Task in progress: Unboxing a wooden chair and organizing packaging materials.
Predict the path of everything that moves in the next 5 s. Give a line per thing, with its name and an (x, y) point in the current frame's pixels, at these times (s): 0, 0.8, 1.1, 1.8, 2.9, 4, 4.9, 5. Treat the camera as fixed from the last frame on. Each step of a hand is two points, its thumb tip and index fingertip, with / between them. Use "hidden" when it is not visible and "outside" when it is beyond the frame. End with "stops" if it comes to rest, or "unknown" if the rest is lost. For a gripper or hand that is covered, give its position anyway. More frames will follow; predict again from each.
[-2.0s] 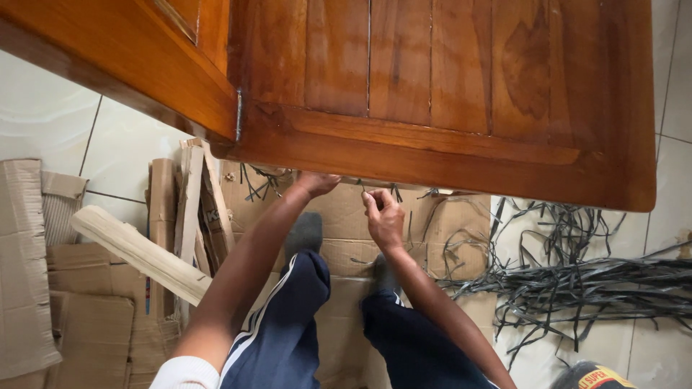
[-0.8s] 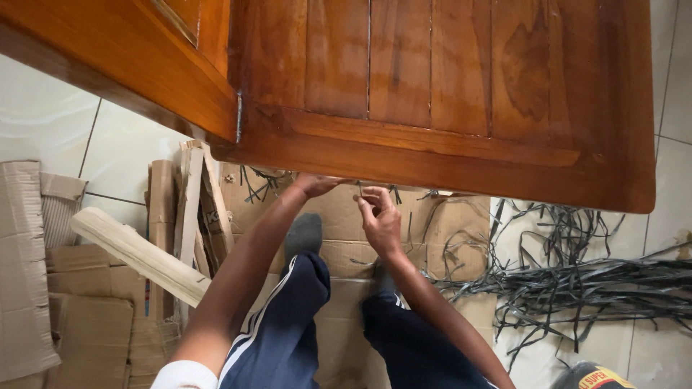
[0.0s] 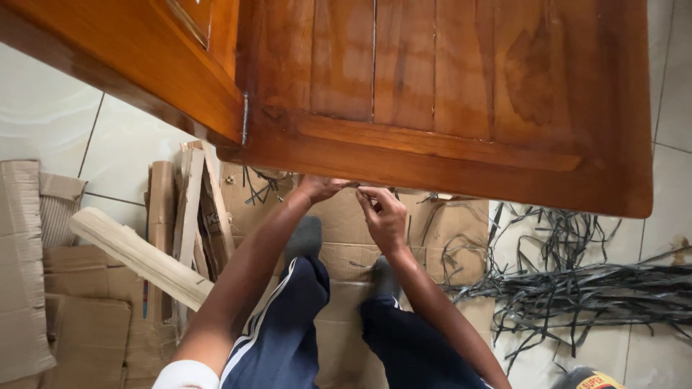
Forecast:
right hand: (360, 193)/(361, 188) (358, 195)/(358, 191) (361, 194)/(361, 188) (361, 187)/(367, 180) (366, 175)/(372, 175) (362, 181)/(364, 178) (360, 184)/(364, 184) (360, 188)/(363, 187)

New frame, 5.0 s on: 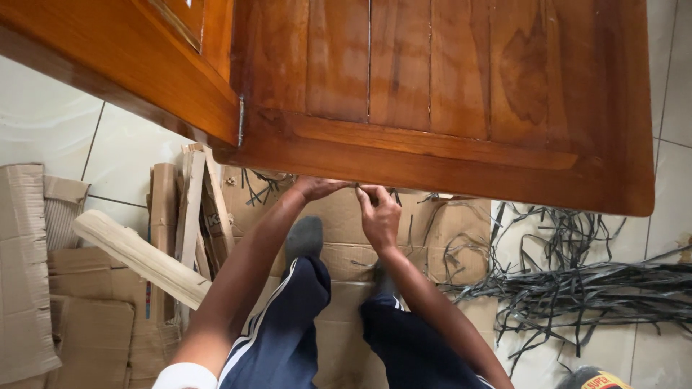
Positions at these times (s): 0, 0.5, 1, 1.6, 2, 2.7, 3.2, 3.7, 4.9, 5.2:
short black plastic tie strip: (359, 188) (361, 197) (362, 204) (399, 225) (420, 227) (416, 216) (382, 243) (379, 251) (430, 214) (390, 239)
left hand: (355, 180)/(350, 167) (356, 180)/(351, 168) (351, 175)/(348, 164) (352, 160)/(350, 148) (357, 151)/(353, 136) (382, 227)/(382, 219) (366, 222)/(368, 220) (362, 208)/(366, 209) (420, 192)/(419, 217) (406, 183)/(416, 202)
right hand: (359, 189)/(363, 188) (360, 199)/(364, 203) (362, 211)/(363, 212) (395, 222)/(397, 222) (422, 228)/(433, 219) (424, 230)/(413, 219) (389, 258)/(387, 253) (407, 264)/(409, 256) (437, 224)/(424, 224) (406, 224)/(389, 220)

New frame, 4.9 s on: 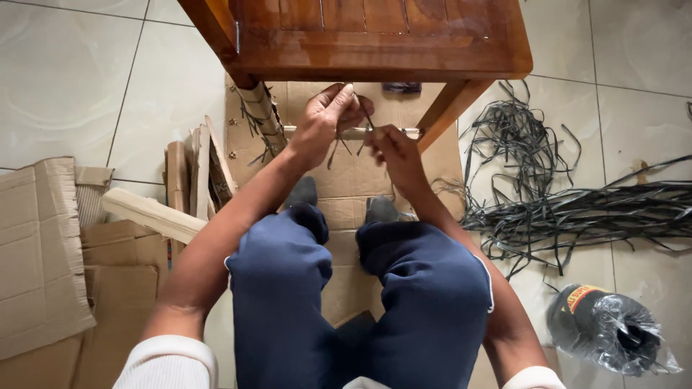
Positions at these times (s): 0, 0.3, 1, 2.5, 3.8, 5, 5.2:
short black plastic tie strip: (367, 117) (346, 144) (340, 147) (327, 180) (320, 194) (308, 176) (306, 170)
left hand: (349, 87)/(354, 107) (343, 89)/(352, 102) (316, 80)/(330, 82) (294, 144)/(295, 133) (309, 171)/(307, 170) (305, 168)/(304, 169) (301, 166)/(299, 160)
right hand: (378, 134)/(371, 139) (357, 137)/(346, 141) (353, 141)/(347, 152) (333, 184)/(331, 187) (321, 183)/(318, 186) (306, 178)/(308, 176) (305, 175)/(304, 171)

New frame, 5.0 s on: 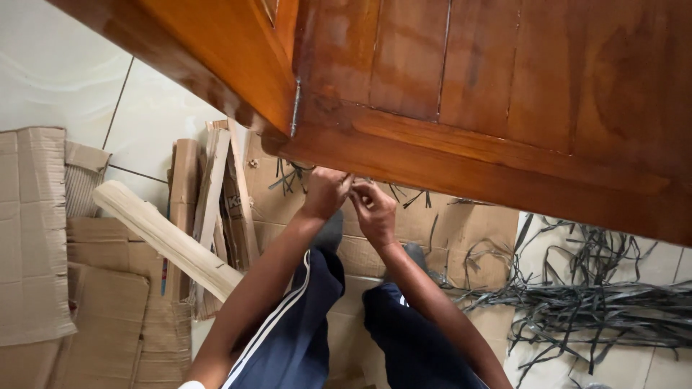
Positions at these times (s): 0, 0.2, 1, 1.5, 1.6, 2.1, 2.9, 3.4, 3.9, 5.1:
short black plastic tie strip: (354, 187) (354, 184) (353, 183) (352, 181) (352, 181) (348, 183) (350, 181) (343, 182) (346, 187) (337, 185)
left hand: (352, 175)/(350, 174) (349, 176)/(349, 168) (347, 182)/(351, 173) (346, 182)/(347, 169) (346, 181)/(346, 169) (346, 182)/(348, 169) (342, 180)/(346, 181) (343, 178)/(340, 168) (344, 173)/(344, 169) (332, 177)/(329, 173)
right hand: (351, 191)/(354, 188) (351, 191)/(352, 186) (358, 189)/(358, 185) (361, 177)/(359, 177) (363, 177)/(359, 176) (352, 182)/(353, 177) (350, 184)/(349, 182) (349, 181)/(347, 177) (347, 191)/(349, 186) (350, 185)/(346, 184)

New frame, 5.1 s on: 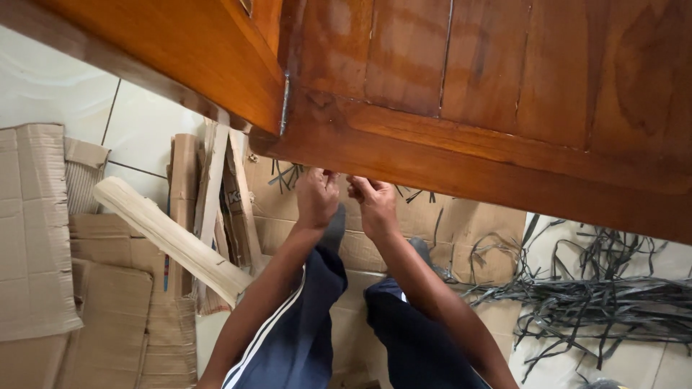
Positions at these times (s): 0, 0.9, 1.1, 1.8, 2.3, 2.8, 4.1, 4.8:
left hand: (337, 168)/(335, 164) (343, 169)/(345, 164) (346, 169)/(347, 163) (352, 169)/(349, 163) (352, 169)/(350, 163) (347, 170)/(346, 164) (347, 166)/(346, 157) (350, 164)/(344, 155)
right hand: (357, 176)/(353, 175) (356, 168)/(358, 169) (359, 169)/(358, 167) (360, 168)/(363, 161) (357, 162)/(363, 150) (355, 169)/(357, 162) (356, 170)/(355, 172) (357, 172)/(353, 169)

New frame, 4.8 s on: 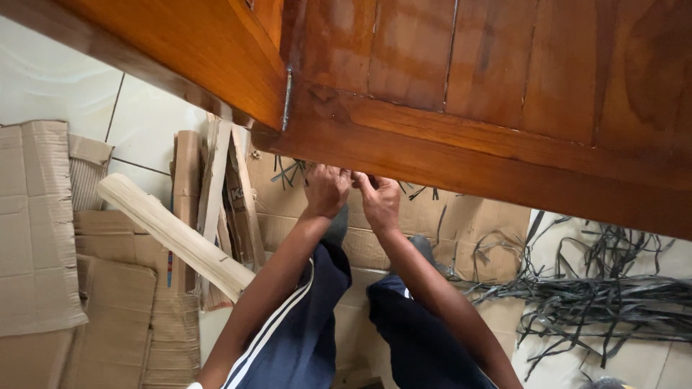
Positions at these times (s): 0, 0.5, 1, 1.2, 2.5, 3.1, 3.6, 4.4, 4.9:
varnished wooden chair: (462, 85) (462, 85) (462, 85) (462, 85) (462, 85) (462, 85) outside outside outside
short black plastic tie strip: (353, 174) (352, 179) (350, 183) (349, 183) (373, 205) stops
large flat cardboard sheet: (411, 215) (411, 215) (411, 215) (411, 215) (411, 215) (411, 215) (411, 215) (427, 168) (423, 152)
left hand: (350, 163)/(344, 154) (343, 170)/(341, 169) (345, 173)/(342, 174) (345, 166)/(342, 166) (339, 202)/(346, 188) (511, 234)/(508, 193) (499, 108)/(476, 117) (447, 18)/(443, 34) outside
right hand: (358, 170)/(353, 167) (358, 182)/(356, 180) (351, 191)/(350, 190) (350, 193)/(349, 190) (414, 248)/(412, 237) (604, 261)/(598, 249) outside outside outside

